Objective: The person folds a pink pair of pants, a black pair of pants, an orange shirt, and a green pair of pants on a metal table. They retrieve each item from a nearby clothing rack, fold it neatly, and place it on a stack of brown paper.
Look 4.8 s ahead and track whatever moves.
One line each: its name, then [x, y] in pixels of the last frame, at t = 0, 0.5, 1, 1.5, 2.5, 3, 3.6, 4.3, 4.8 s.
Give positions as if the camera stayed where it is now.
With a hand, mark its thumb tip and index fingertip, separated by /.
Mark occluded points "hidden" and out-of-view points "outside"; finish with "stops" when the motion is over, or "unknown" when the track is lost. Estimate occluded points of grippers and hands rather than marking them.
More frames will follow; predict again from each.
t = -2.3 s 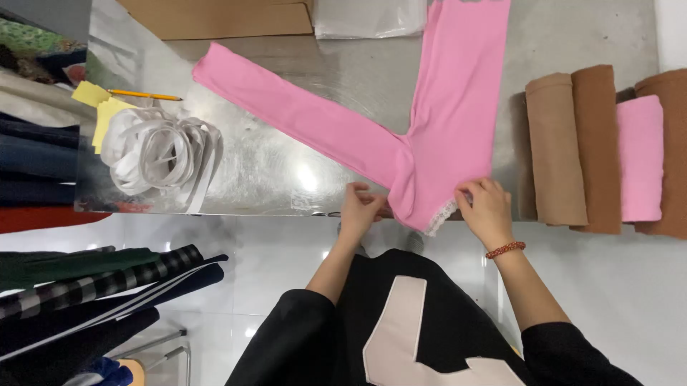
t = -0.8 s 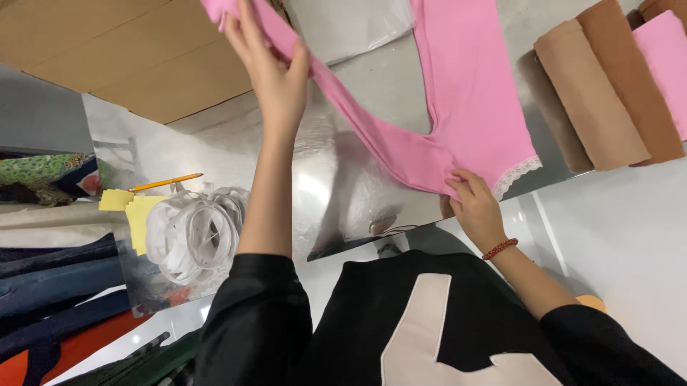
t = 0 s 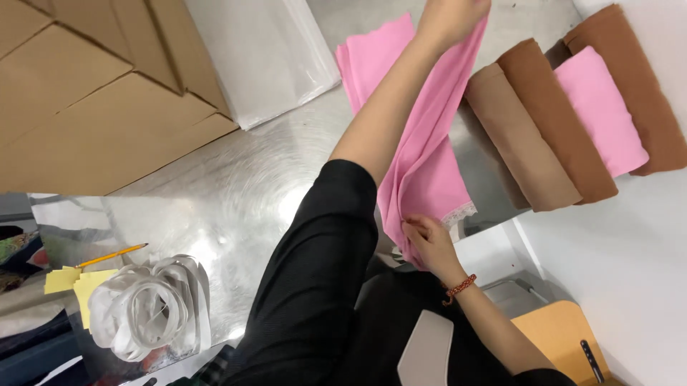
pink garment with lace trim: [421, 145] [412, 145] [412, 146] [386, 152] [304, 194] [306, 191] [297, 205] [285, 193] [296, 188]
left hand: [485, 16]/[482, 2] [379, 151]/[380, 149] [393, 167]/[393, 165] [350, 179]/[345, 155] [238, 250]/[211, 235] [314, 235]/[296, 212] [307, 246]/[296, 223] [257, 209]/[234, 218] [234, 207]/[216, 197]
right hand: [404, 224]/[403, 216] [411, 237]/[407, 216] [408, 233]/[401, 212] [361, 251]/[357, 223] [423, 148]/[439, 142] [425, 115]/[439, 120] [429, 125]/[421, 121] [392, 60]/[376, 51] [416, 87]/[411, 81]

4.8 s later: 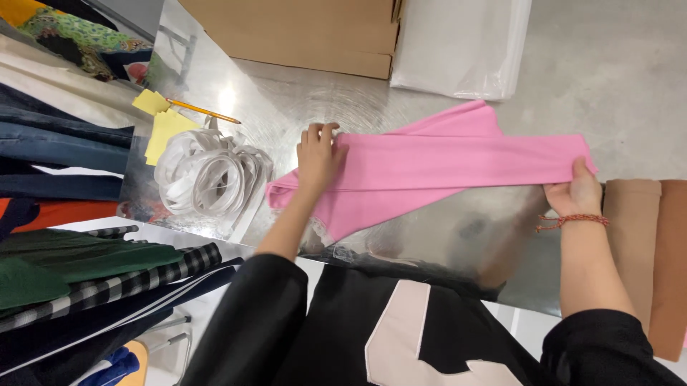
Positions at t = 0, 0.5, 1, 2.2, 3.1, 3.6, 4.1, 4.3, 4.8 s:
pink garment with lace trim: [403, 166] [415, 166] [412, 163] [451, 170] [461, 194] [473, 206] [489, 186] stops
left hand: [343, 146]/[336, 128] [376, 184]/[370, 154] [346, 199]/[350, 196] [324, 188]/[321, 184] [347, 244]/[365, 241] [392, 265]/[399, 259] [446, 199]/[441, 188] [436, 189]/[431, 176] [410, 231]/[429, 223]
right hand: [575, 154]/[572, 146] [605, 149]/[607, 142] [359, 219]/[353, 187] [521, 176]/[532, 149] [419, 280]/[430, 244] [435, 292]/[454, 258] [466, 256]/[474, 265] [470, 256]/[478, 267] [450, 262]/[457, 248]

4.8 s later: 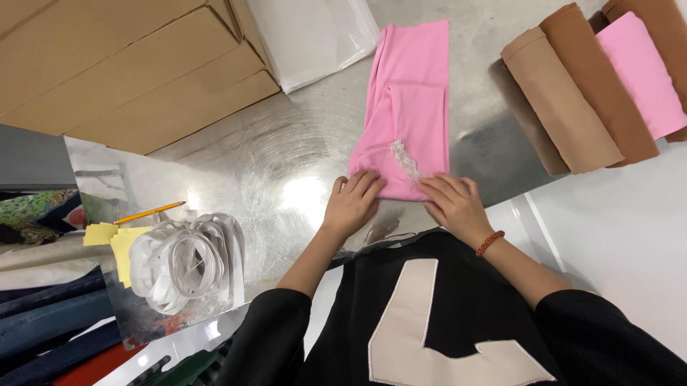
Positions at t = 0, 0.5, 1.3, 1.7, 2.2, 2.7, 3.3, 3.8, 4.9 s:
pink garment with lace trim: [406, 120] [408, 117] [406, 117] [397, 125] [390, 126] [391, 137] [386, 133] [397, 124] [450, 167]
left hand: [376, 199]/[384, 182] [374, 174]/[376, 160] [385, 157]/[379, 152] [386, 166]/[374, 151] [376, 156]/[369, 154] [382, 167]/[367, 158] [355, 123]/[350, 128] [379, 124]/[359, 109] [453, 146]/[440, 146]
right hand: [423, 202]/[419, 187] [434, 165]/[435, 153] [415, 173]/[410, 158] [417, 155]/[418, 149] [410, 166]/[401, 140] [396, 167]/[399, 144] [388, 158]/[387, 132] [384, 158]/[382, 118] [450, 153]/[449, 145]

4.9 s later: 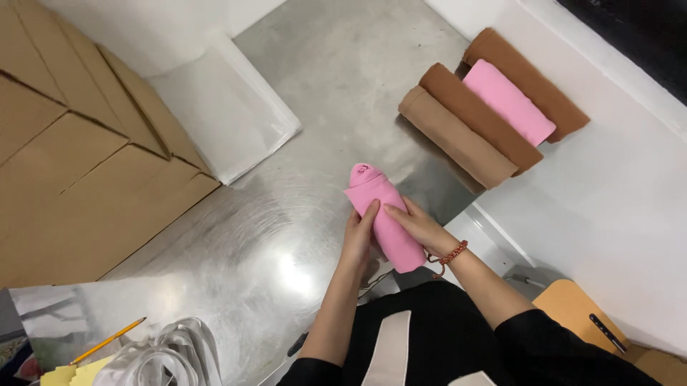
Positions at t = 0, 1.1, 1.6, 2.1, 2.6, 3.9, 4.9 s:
pink garment with lace trim: [384, 218] [507, 92] [506, 86] hidden hidden hidden hidden
left hand: [380, 200]/[374, 199] [425, 171]/[411, 154] [389, 201]/[369, 186] [291, 372]/[271, 374] outside outside outside
right hand: [377, 208]/[378, 199] [507, 82]/[519, 54] [476, 97]/[469, 76] [329, 255]/[314, 250] outside outside unknown

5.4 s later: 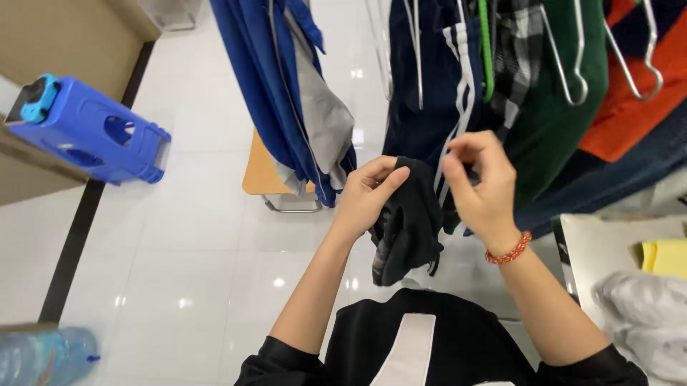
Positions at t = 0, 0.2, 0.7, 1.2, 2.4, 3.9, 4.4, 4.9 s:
black printed garment: [408, 220] [421, 232] [463, 330] outside outside outside outside outside
left hand: [406, 169]/[412, 165] [423, 207]/[431, 206] [465, 323]/[473, 323] outside outside outside outside outside
right hand: [447, 150]/[452, 140] [438, 223]/[461, 205] [516, 360]/[499, 339] outside outside outside outside outside

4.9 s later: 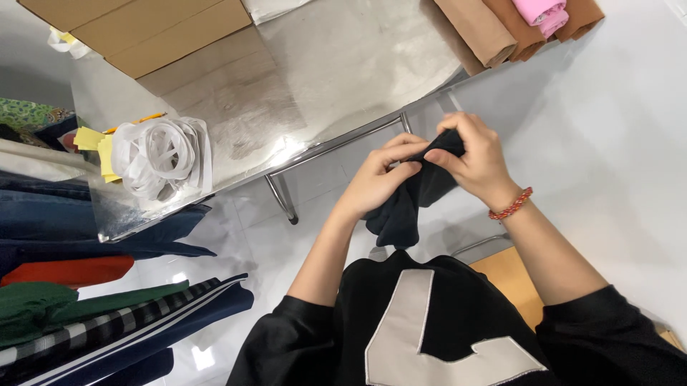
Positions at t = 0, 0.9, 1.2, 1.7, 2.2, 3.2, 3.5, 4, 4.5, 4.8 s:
black printed garment: [411, 193] [444, 165] [459, 163] [483, 177] [486, 188] [460, 165] [452, 171] [438, 162] [418, 141] [396, 126]
left hand: [419, 166]/[435, 145] [389, 168]/[403, 167] [421, 207]/[419, 193] [413, 220]/[403, 221] [382, 171]/[387, 167] [355, 134]/[348, 141] [344, 132]/[340, 137] [344, 139]/[342, 141] [307, 138]/[306, 135] [271, 119]/[269, 119]
right hand: [425, 153]/[440, 135] [460, 143]/[484, 133] [483, 130]/[510, 121] [531, 138]/[555, 133] [572, 175]/[580, 170] [557, 153]/[581, 158] [540, 146]/[561, 151] [561, 133]/[568, 130] [505, 107]/[524, 100] [478, 57]/[497, 46]

